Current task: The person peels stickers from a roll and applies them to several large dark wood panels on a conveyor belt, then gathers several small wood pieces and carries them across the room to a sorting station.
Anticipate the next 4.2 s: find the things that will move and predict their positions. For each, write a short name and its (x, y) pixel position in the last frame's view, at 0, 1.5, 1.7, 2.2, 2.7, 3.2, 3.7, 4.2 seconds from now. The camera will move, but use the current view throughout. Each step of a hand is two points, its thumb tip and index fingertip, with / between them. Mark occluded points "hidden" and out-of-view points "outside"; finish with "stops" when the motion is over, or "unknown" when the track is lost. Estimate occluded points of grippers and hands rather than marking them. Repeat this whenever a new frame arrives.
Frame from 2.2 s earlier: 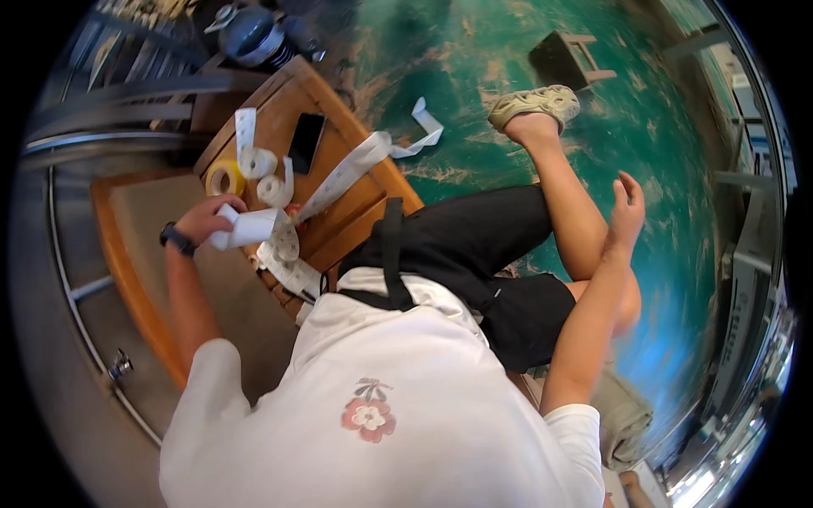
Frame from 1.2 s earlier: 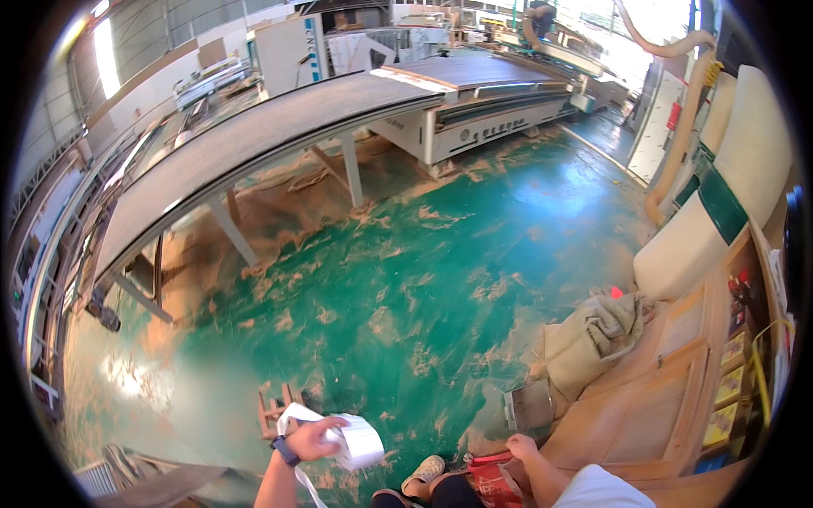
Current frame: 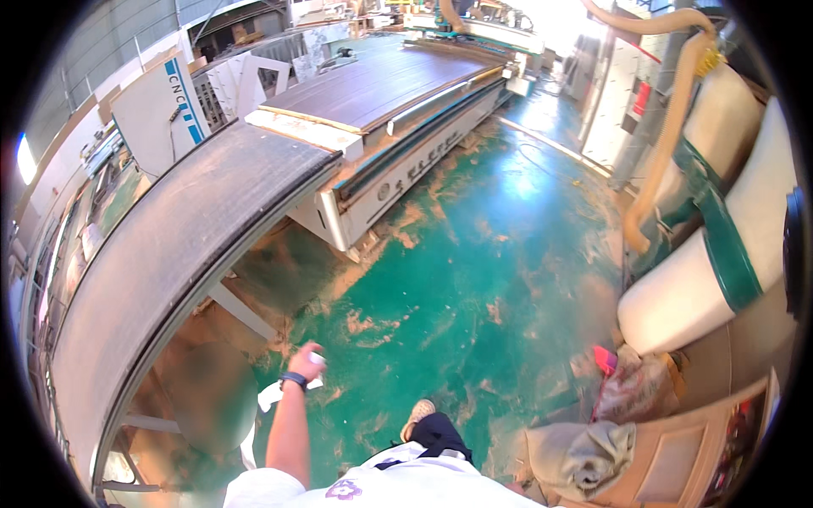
white sticker roll with trailing backing strip: (314, 368) (379, 150) (380, 151) (381, 143) (379, 146) (378, 145) (371, 149) (371, 156)
left hand: (322, 366)/(317, 347) (380, 144)/(373, 149) (377, 146)/(370, 152) (376, 140)/(375, 142) (376, 142)/(372, 145) (375, 141)/(373, 144) (366, 146)/(366, 148) (368, 149)/(356, 162)
right hand: (501, 484)/(502, 484) (435, 132)/(436, 132) (421, 106)/(423, 105) stops

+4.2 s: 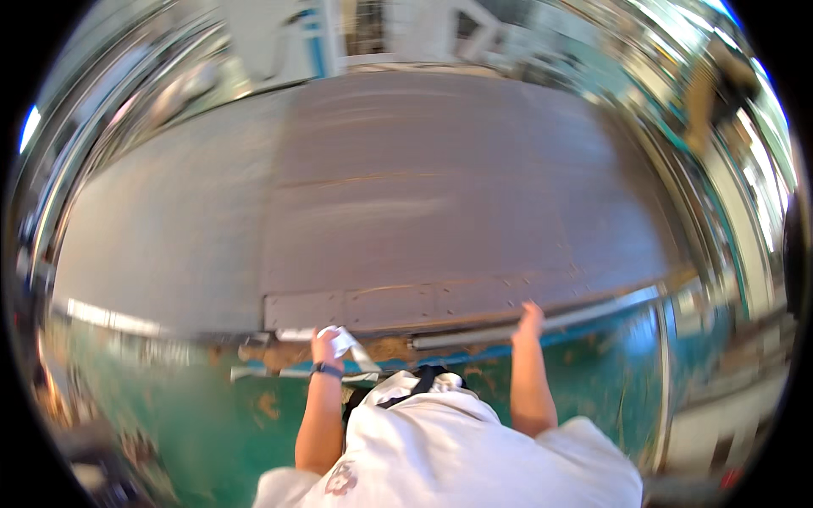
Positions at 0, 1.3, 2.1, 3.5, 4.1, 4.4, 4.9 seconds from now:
white sticker roll with trailing backing strip: (338, 340) (348, 349) (356, 353) (312, 354) (380, 373) (399, 359) (369, 475)
long thin wood offcut: hidden hidden hidden (527, 346) (518, 311) (510, 314) (545, 299)
left hand: (335, 334)/(316, 326) (348, 341)/(329, 330) (355, 345)/(338, 331) (306, 342)/(311, 338) (379, 367)/(370, 349) (404, 354)/(391, 329) (369, 469)/(349, 458)
right hand: (523, 303)/(527, 298) (516, 303)/(513, 301) (505, 303)/(499, 302) (522, 352)/(508, 351) (521, 309)/(518, 305) (492, 331)/(495, 313) (473, 313)/(469, 310)

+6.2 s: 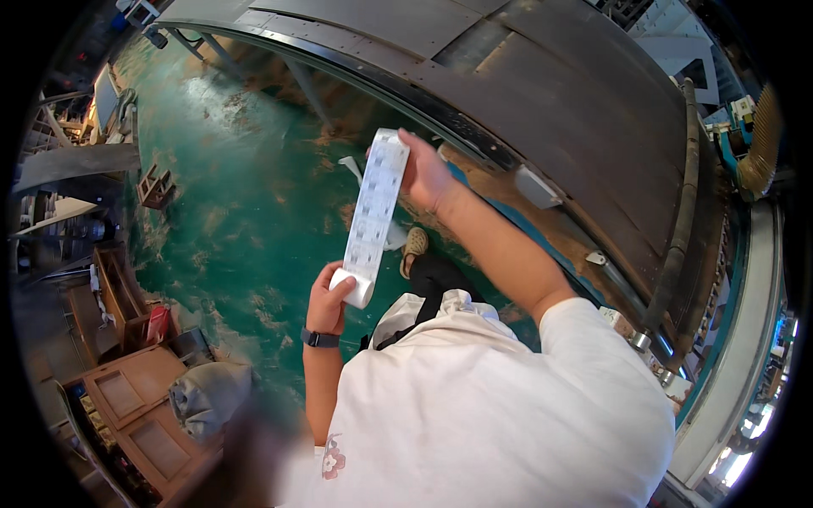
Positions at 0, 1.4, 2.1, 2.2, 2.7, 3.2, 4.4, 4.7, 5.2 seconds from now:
white sticker roll with trailing backing strip: (352, 288) (230, 153) (240, 125) (233, 122) (176, 96) (157, 81) (154, 44) (152, 42) (158, 25)
white printed sticker: hidden hidden hidden hidden hidden hidden (230, 26) (204, 14) (170, 2)
left hand: (351, 279)/(349, 263) (236, 142)/(244, 126) (254, 111)/(255, 112) (244, 106)/(247, 108) (181, 85)/(186, 88) (160, 77)/(165, 77) (160, 39)/(166, 37) (159, 37)/(161, 36) (166, 19)/(167, 21)
right hand: (401, 131)/(381, 139) (249, 79)/(247, 85) (288, 74)/(294, 78) (283, 72)/(289, 78) (189, 46)/(191, 51) (158, 65)/(159, 63) (201, 2)/(200, 4) (201, 4)/(202, 4) (165, 18)/(168, 16)

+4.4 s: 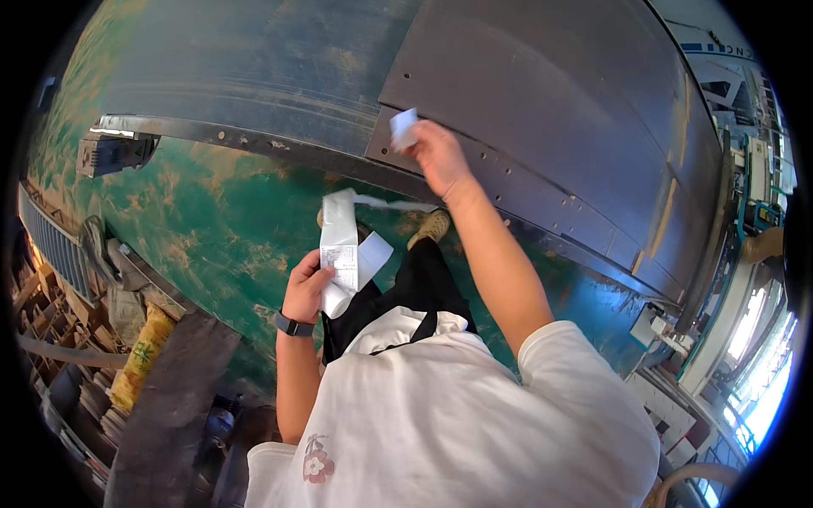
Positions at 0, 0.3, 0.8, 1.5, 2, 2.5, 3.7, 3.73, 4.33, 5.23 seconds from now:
white sticker roll with trailing backing strip: (335, 297) (319, 298) (340, 274) (279, 257) (248, 246) (231, 263) (201, 248) (201, 241) (213, 243) (225, 181)
white printed sticker: (404, 128) (311, 105) (131, 97) stops
white printed sticker: hidden hidden hidden hidden hidden hidden hidden hidden (207, 199) (305, 106)
left hand: (331, 273)/(335, 252) (315, 267)/(319, 261) (330, 229)/(334, 229) (284, 224)/(296, 206) (248, 217)/(261, 200) (229, 233)/(243, 220) (182, 220)/(189, 219) (180, 215)/(188, 214) (205, 216)/(212, 201) (235, 145)/(246, 135)
right hand: (415, 131)/(406, 130) (415, 134)/(413, 131) (357, 243)/(353, 228) (353, 150)/(345, 155) (263, 211)/(271, 204) (248, 230)/(255, 222) (218, 119)/(220, 110) (216, 122)/(219, 113) (210, 197)/(215, 189) (283, 140)/(293, 122)

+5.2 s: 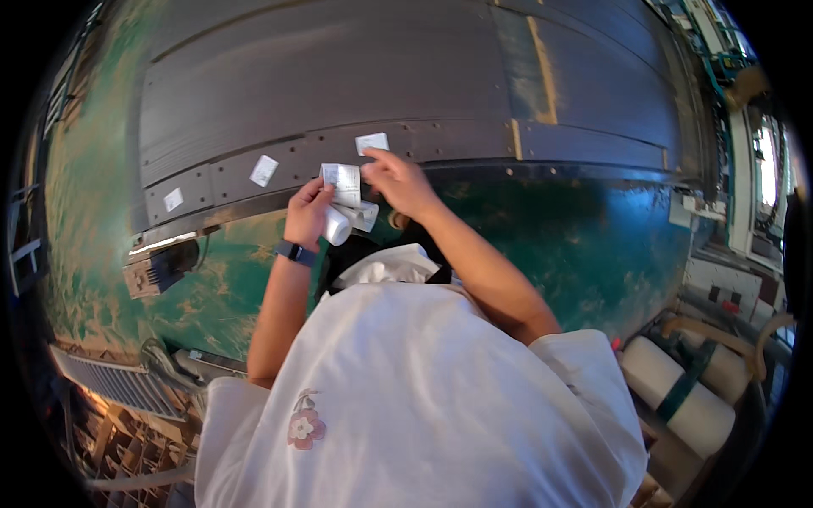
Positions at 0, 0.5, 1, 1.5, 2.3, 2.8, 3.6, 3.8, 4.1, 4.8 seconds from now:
white sticker roll with trailing backing strip: (334, 226) (382, 231) (411, 243) (469, 230) (607, 193) (647, 165) (670, 190) (675, 198) (669, 215) (631, 234)
white printed sticker: hidden hidden hidden (491, 181) (645, 211) (673, 182) (675, 163) stops
left hand: (332, 192)/(335, 182) (387, 205)/(395, 195) (400, 211)/(403, 213) (470, 201)/(470, 196) (615, 179)/(615, 178) (648, 151)/(648, 151) (671, 175)/(665, 168) (676, 183)/(670, 176) (664, 204)/(660, 197) (625, 222)/(620, 212)
right hand: (371, 175)/(368, 159) (413, 170)/(410, 168) (465, 142)/(465, 133) (493, 192)/(491, 170) (645, 211)/(637, 210) (673, 183)/(668, 182) (672, 175)/(670, 170) (683, 179)/(677, 169) (673, 194)/(671, 188) (634, 213)/(631, 209)

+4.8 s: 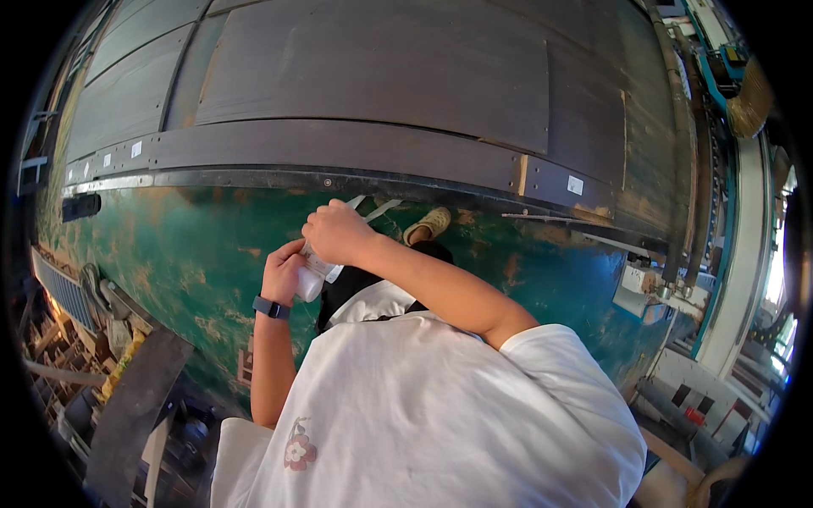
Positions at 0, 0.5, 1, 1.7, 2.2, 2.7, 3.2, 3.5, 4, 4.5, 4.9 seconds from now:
white sticker roll with trailing backing strip: (309, 282) (232, 184) (339, 213) (347, 201) (403, 241) (477, 205) (468, 127) (464, 120) (467, 114) (541, 108) (557, 112)
white printed sticker: hidden (388, 119) hidden hidden (396, 153) stops
white printed sticker: hidden hidden hidden hidden hidden hidden (586, 121) (587, 117) (585, 150) (666, 128) (645, 35)
left hand: (301, 258)/(308, 241) (270, 226)/(268, 227) (309, 236)/(307, 237) (343, 192)/(341, 190) (413, 198)/(416, 193) (465, 177)/(471, 165) (460, 104)/(459, 98) (459, 99)/(454, 91) (461, 91)/(458, 80) (540, 86)/(535, 75) (553, 95)/(550, 89)
right hand: (314, 246)/(318, 238) (394, 120)/(382, 119) (418, 137)/(421, 131) (411, 203)/(411, 176) (500, 160)/(463, 140) (524, 155)/(517, 148) (588, 123)/(585, 125) (591, 123)/(585, 122) (592, 154)/(598, 146) (669, 136)/(676, 124) (648, 39)/(647, 40)

